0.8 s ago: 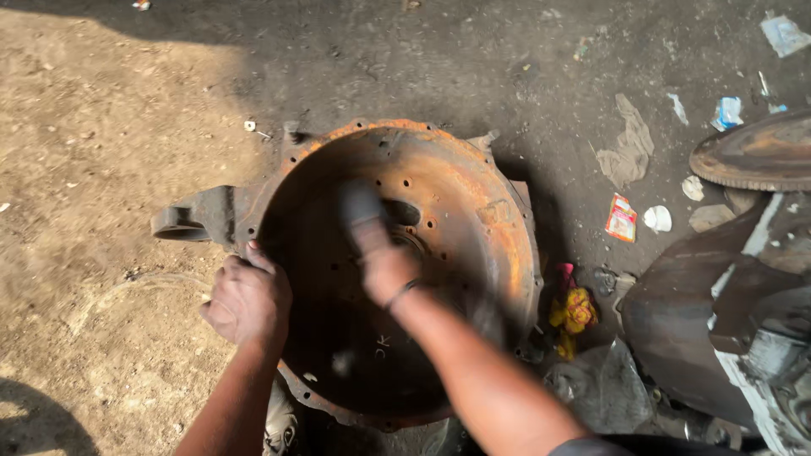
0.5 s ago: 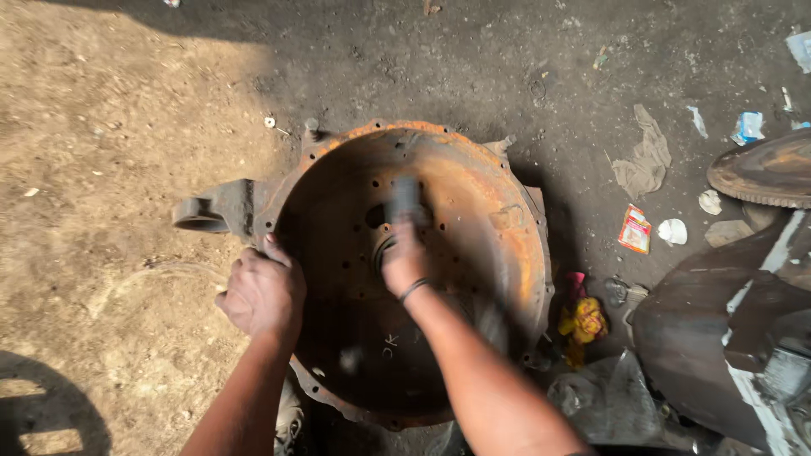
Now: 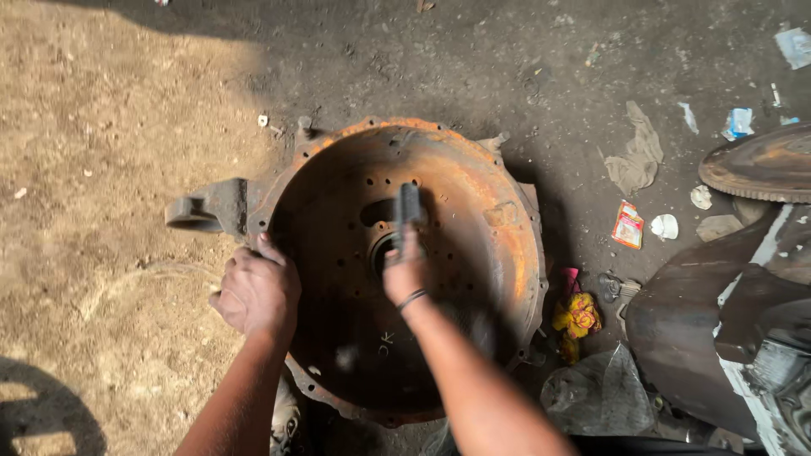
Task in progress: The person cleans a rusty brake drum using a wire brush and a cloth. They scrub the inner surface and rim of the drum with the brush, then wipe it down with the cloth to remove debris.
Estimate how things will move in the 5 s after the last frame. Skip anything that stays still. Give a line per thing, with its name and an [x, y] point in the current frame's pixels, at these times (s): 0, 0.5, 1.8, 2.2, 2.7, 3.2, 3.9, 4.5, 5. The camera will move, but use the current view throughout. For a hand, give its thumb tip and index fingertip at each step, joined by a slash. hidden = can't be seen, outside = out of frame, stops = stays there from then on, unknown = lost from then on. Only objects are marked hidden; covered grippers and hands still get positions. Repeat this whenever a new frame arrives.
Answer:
gray wire brush: [408, 215] [409, 220] [352, 237] [388, 251] [380, 221] [372, 246] [401, 226] [386, 233] [377, 238]
right hand: [393, 251]/[396, 220] [399, 264]/[402, 227] [369, 279]/[360, 239] [416, 275]/[398, 242] [401, 216]/[413, 201] [392, 242]/[404, 215] [423, 233]/[443, 214] [404, 238]/[421, 216] [394, 236]/[406, 209]

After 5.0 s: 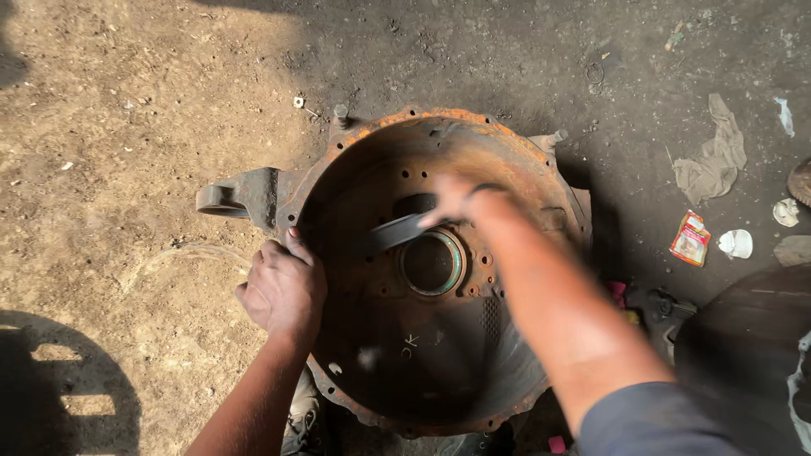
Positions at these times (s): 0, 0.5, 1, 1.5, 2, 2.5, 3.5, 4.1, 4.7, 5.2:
gray wire brush: [408, 229] [414, 224] [419, 235] [437, 217] [400, 241] [392, 230] [380, 263] [389, 264] [395, 236] [381, 249]
right hand: [426, 229]/[442, 200] [440, 215]/[449, 171] [454, 224]/[472, 187] [458, 224]/[485, 197] [403, 272]/[415, 276] [381, 266]/[387, 268] [367, 301]/[375, 311] [385, 291]/[389, 296] [376, 272]/[377, 278] [365, 248]/[363, 254]

